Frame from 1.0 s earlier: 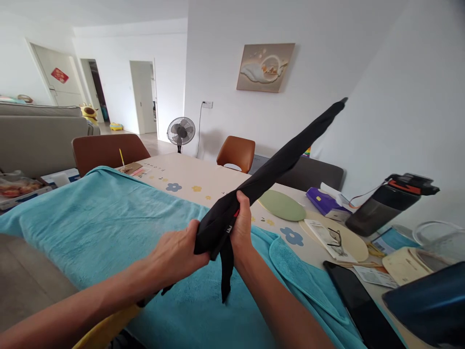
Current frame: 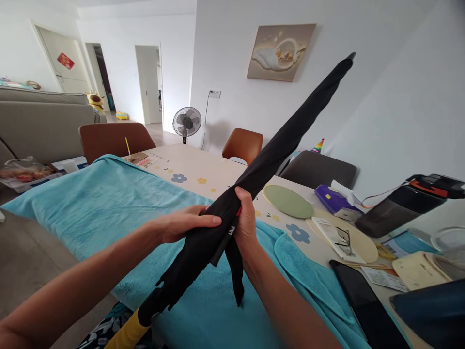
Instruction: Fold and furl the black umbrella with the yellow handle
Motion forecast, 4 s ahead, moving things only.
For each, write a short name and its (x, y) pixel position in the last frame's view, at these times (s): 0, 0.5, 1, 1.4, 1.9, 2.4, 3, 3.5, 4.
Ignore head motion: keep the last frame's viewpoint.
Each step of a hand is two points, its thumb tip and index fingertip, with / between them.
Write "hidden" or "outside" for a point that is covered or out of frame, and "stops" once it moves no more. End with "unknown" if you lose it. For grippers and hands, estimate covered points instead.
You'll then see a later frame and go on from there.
black umbrella with yellow handle: (225, 211) (221, 206) (186, 199) (165, 212) (156, 227) (166, 217) (155, 228) (152, 233) (151, 234)
left hand: (217, 213)/(224, 221) (213, 208)/(216, 239) (182, 197)/(177, 223) (171, 205)/(165, 227) (163, 240)/(171, 236) (163, 236)/(158, 219) (157, 238)/(160, 219) (150, 247)/(156, 238) (149, 247)/(149, 247)
right hand: (237, 188)/(228, 196) (233, 181)/(217, 193) (203, 201)/(196, 210) (185, 207)/(186, 211) (179, 215)/(173, 217) (167, 222)/(167, 222) (170, 232)/(164, 230) (166, 235)/(160, 238) (164, 229)/(163, 230)

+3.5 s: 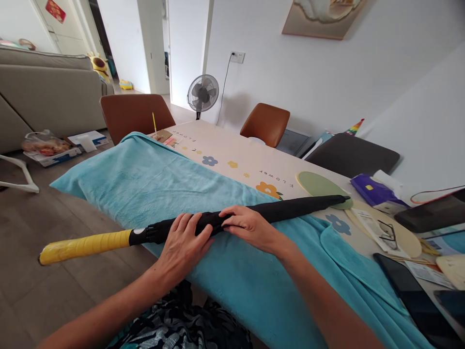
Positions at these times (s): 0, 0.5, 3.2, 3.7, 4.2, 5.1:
black umbrella with yellow handle: (207, 222) (205, 223) (211, 224) (205, 215) (203, 212) (212, 209)
left hand: (205, 235)/(210, 227) (204, 236)/(203, 235) unknown
right hand: (225, 227)/(218, 229) (220, 219)/(219, 220) (219, 228)/(212, 227) (218, 222)/(209, 216) (226, 227)/(226, 204) (238, 220)/(236, 203)

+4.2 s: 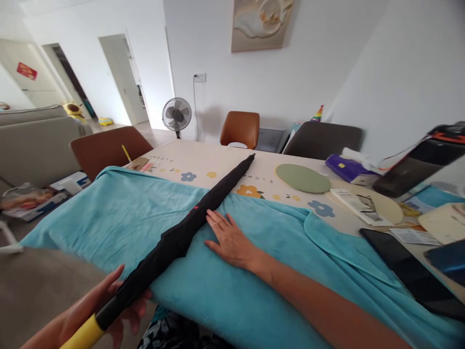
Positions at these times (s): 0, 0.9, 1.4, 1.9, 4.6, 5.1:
black umbrella with yellow handle: (182, 233) (184, 227) (167, 200) (170, 203) hidden (197, 213)
left hand: (131, 262)/(154, 300) (158, 265)/(150, 284) (148, 231)/(140, 226) (121, 247)/(122, 259) unknown
right hand: (207, 242)/(205, 217) (218, 231)/(214, 214) (219, 232)/(214, 219) (218, 232)/(214, 223) (218, 209)/(209, 198) (220, 205)/(216, 207)

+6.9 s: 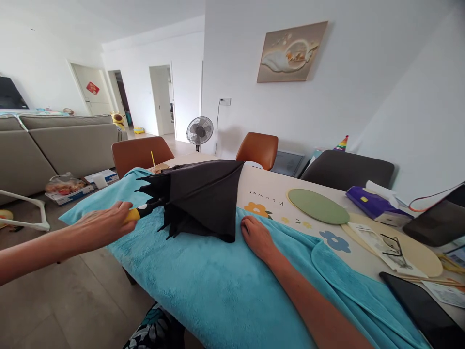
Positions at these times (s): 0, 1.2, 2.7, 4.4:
black umbrella with yellow handle: (190, 194) hidden (223, 143) (224, 199)
right hand: (244, 225)/(240, 226) (245, 225)/(240, 227) (246, 225)/(243, 229) (284, 221)/(285, 231)

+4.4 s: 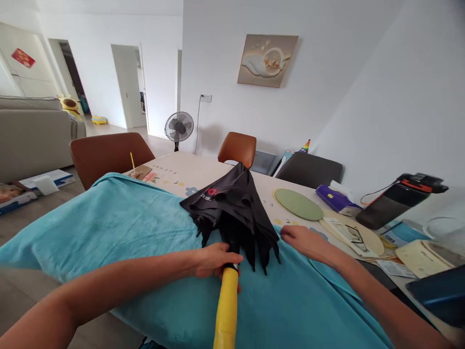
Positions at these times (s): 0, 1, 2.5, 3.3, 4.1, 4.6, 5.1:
black umbrella with yellow handle: (231, 211) (232, 208) (227, 209) (227, 210) (228, 212) (225, 210) (222, 205)
left hand: (245, 256)/(236, 256) (233, 249)/(227, 251) (228, 234)/(228, 247) (228, 231)/(229, 247) (232, 244)/(229, 251) (225, 231)/(226, 239) (220, 223)/(222, 229)
right hand: (288, 229)/(288, 238) (300, 235)/(295, 237) (277, 237)/(269, 229) (241, 244)/(235, 232) (235, 245)/(225, 238) (243, 234)/(234, 224) (261, 222)/(256, 215)

